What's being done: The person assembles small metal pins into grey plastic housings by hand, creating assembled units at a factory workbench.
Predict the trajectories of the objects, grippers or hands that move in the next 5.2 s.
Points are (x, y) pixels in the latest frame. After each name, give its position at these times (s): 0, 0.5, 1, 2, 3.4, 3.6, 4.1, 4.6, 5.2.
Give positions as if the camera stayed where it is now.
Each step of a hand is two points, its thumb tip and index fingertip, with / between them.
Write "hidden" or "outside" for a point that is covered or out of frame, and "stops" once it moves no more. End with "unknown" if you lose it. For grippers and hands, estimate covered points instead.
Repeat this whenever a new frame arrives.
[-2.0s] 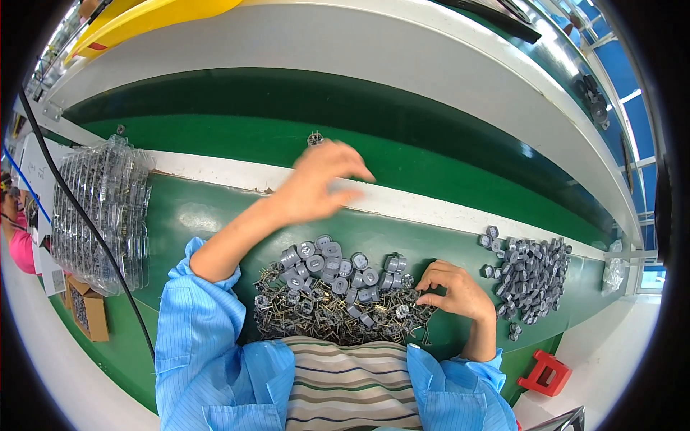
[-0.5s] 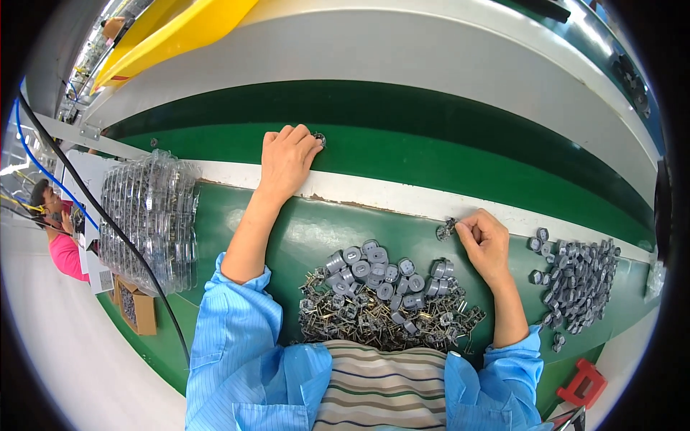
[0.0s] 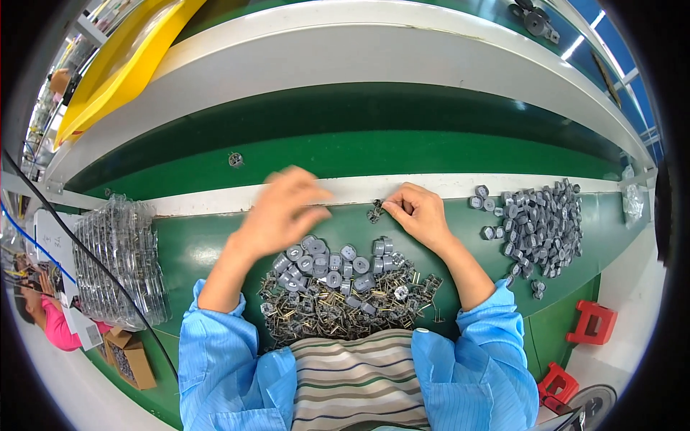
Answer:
grey plastic housing: hidden hidden (379, 234) (351, 209) (344, 211) (345, 216) (346, 196) (351, 151) (351, 151)
grey plastic housing: hidden hidden (363, 230) (339, 213) (342, 214) (340, 214) (337, 214) (343, 216) (351, 213)
metal pin insert: (376, 209) (393, 199) (385, 199) (368, 200) (332, 210) (333, 214) (340, 195) (351, 150) (351, 150)
metal pin insert: hidden hidden hidden hidden hidden hidden hidden (408, 214) (383, 217)
left hand: (316, 208)/(317, 192) (363, 237)/(386, 230) (359, 236)/(367, 233) (354, 224)/(351, 203) (358, 227)/(360, 202) (356, 231)/(354, 198) (355, 234)/(345, 201) (356, 230)/(350, 210) (355, 232)/(359, 206)
right hand: (387, 206)/(393, 205) (408, 203)/(417, 205) (398, 220)/(395, 204) (396, 206)/(398, 198) (365, 213)/(372, 205) (367, 221)/(368, 205) (374, 203)/(373, 188) (410, 203)/(415, 190) (393, 217)/(401, 211)

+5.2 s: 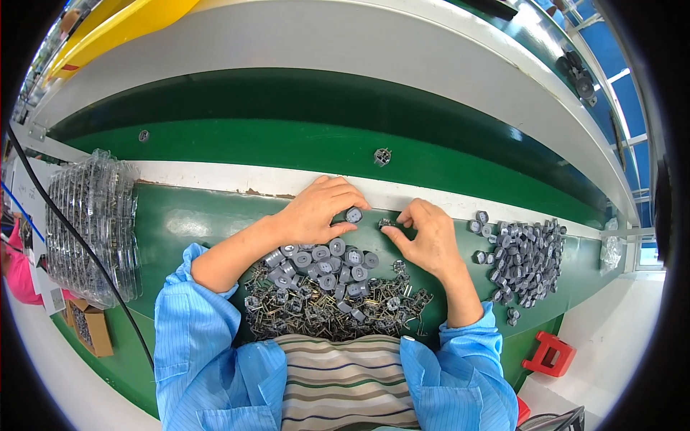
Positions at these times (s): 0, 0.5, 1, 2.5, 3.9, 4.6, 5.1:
grey plastic housing: (354, 214) (349, 215) (350, 217) (265, 140) stops
metal pin insert: (385, 224) (355, 215) (356, 216) (265, 139) stops
metal pin insert: hidden hidden hidden (385, 259) hidden (391, 214) (359, 217)
left hand: (353, 233)/(363, 208) (353, 227)/(352, 207) (355, 227)/(352, 210) (348, 235)/(360, 216) (358, 205)/(360, 208) (357, 229)/(362, 208) (358, 234)/(357, 211)
right hand: (394, 226)/(404, 221) (364, 214)/(371, 210) (365, 215)/(370, 211) (393, 262)/(392, 253) (370, 213)/(373, 206) (396, 220)/(392, 210) (369, 216)/(376, 211)

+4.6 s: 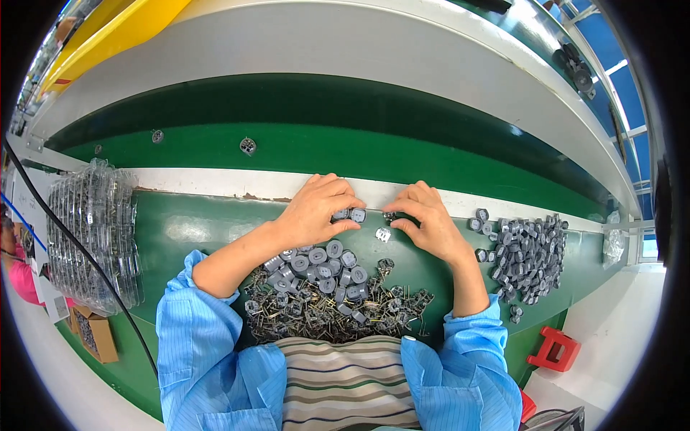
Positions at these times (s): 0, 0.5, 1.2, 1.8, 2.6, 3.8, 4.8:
grey plastic housing: (358, 215) (350, 220) (349, 223) (294, 149) (164, 152) stops
grey plastic housing: (341, 215) (340, 219) (337, 221) (327, 220) (347, 218) (347, 223) (288, 143)
metal pin insert: (389, 215) (353, 220) (349, 222) (294, 148) (164, 151) stops
metal pin insert: (383, 234) hidden hidden (377, 233) (371, 229) (350, 226) (287, 142)
left hand: (356, 231)/(360, 209) (357, 236)/(355, 213) (358, 235)/(356, 215) (302, 160)/(296, 141) (348, 236)/(350, 209) (349, 240)/(349, 215) (295, 154)/(289, 138)
right hand: (395, 221)/(391, 211) (367, 218)/(374, 213) (364, 220)/(370, 215) (388, 243)/(380, 230) (382, 230)/(388, 224) (359, 224)/(366, 220) (390, 274)/(386, 260)

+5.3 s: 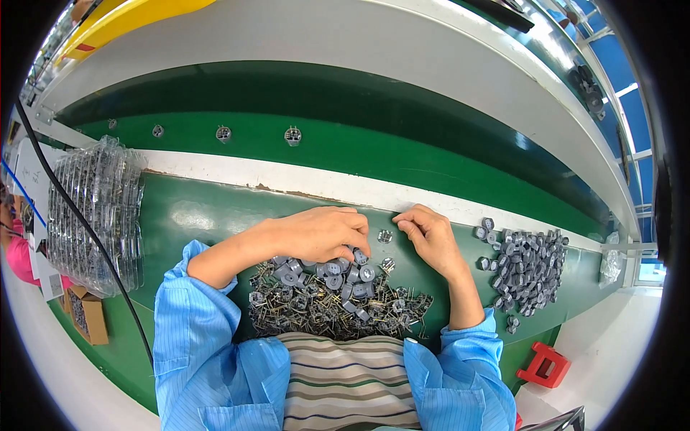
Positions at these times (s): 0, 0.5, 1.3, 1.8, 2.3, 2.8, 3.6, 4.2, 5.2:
grey plastic housing: hidden hidden (367, 201) (356, 187) (368, 211) (368, 222) (365, 214) (212, 131) (212, 131)
grey plastic housing: hidden hidden (350, 190) (339, 186) (348, 209) (351, 221) (346, 213) (326, 220) (356, 217)
metal pin insert: (385, 236) (384, 234) (384, 232) (384, 231) (385, 220) (367, 222) (365, 212) (212, 129) (212, 129)
left hand: (351, 263)/(366, 254) (356, 244)/(367, 226) (357, 202)/(362, 181) (347, 197)/(357, 179) (361, 227)/(366, 205) (364, 237)/(365, 217) (361, 225)/(363, 207) (321, 224)/(336, 209) (354, 231)/(358, 209)
right hand: (398, 227)/(397, 222) (386, 232)/(390, 227) (373, 210)/(376, 197) (389, 221)/(392, 210) (388, 221)/(391, 218) (373, 224)/(380, 221) (383, 233)/(388, 221) (395, 232)/(400, 229) (393, 217)/(399, 213)

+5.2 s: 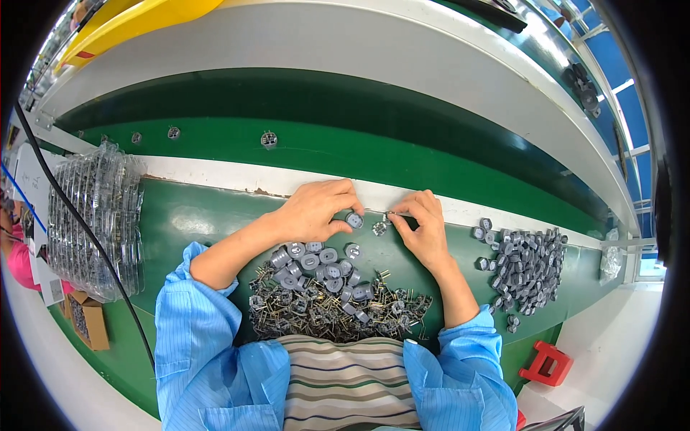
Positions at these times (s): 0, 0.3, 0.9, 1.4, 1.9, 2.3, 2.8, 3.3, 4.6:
grey plastic housing: (354, 220) (357, 217) (352, 211) (351, 217) (353, 216) (300, 145) (280, 142) stops
grey plastic housing: (351, 250) (351, 250) (351, 250) (351, 250) (351, 250) (351, 250) (359, 237) (364, 225) (352, 224)
metal pin insert: (387, 217) (374, 217) (383, 208) (353, 217) (353, 215) (300, 144) (280, 141) stops
metal pin insert: (378, 228) (378, 228) (378, 228) (378, 228) (378, 228) (366, 243) (382, 221) (381, 223) (352, 223)
left hand: (352, 233)/(356, 212) (355, 231)/(356, 208) (351, 227)/(365, 206) (357, 231)/(352, 207) (357, 229)/(354, 207) (306, 157)/(299, 140) (343, 260)/(354, 257) (350, 237)/(353, 234) (354, 235)/(352, 213)
right hand: (391, 219)/(396, 215) (380, 219)/(387, 215) (390, 208)/(396, 205) (362, 217)/(368, 214) (364, 217)/(368, 208) (367, 247)/(372, 235) (386, 217)/(393, 217) (383, 222)/(389, 219) (359, 222)/(366, 217)

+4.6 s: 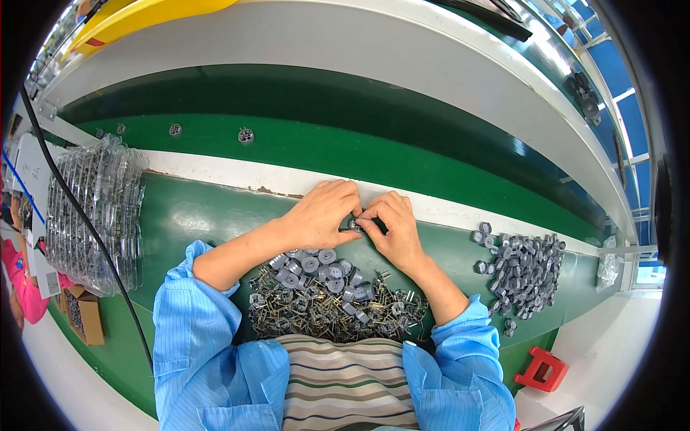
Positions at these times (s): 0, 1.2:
grey plastic housing: (355, 224) (289, 141)
metal pin insert: (356, 223) (289, 139)
left hand: (355, 235)/(354, 214) (303, 248)/(316, 226)
right hand: (361, 222)/(368, 218) (477, 236)/(494, 217)

